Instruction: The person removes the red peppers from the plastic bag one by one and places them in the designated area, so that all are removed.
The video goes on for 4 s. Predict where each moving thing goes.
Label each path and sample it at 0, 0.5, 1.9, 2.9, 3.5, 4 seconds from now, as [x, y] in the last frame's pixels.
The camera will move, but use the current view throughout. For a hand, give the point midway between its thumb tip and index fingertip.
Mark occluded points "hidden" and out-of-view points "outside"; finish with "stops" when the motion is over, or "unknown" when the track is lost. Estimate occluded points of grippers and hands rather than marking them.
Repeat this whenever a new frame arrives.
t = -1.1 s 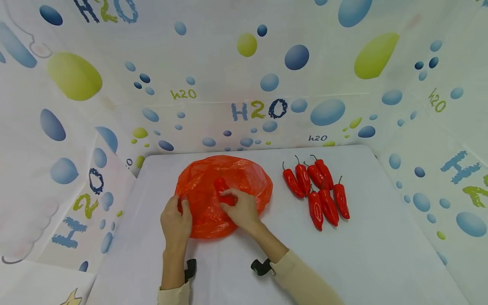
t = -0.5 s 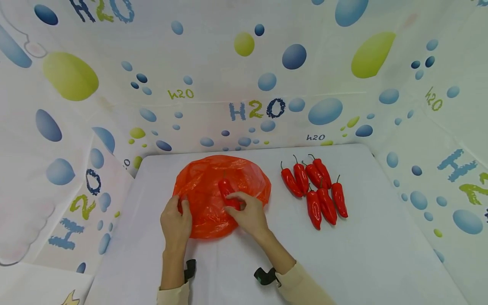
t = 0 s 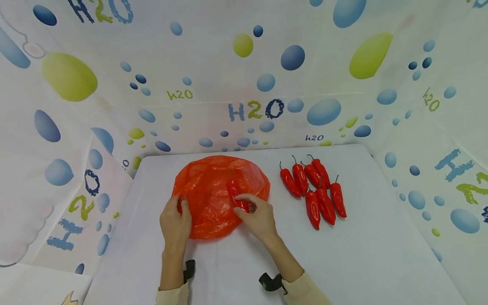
red pepper: [237, 196] [251, 193] [281, 196] [294, 207] [301, 210] [306, 212]
right hand: [229, 203] [243, 200] [272, 203] [286, 213] [292, 217] [295, 217]

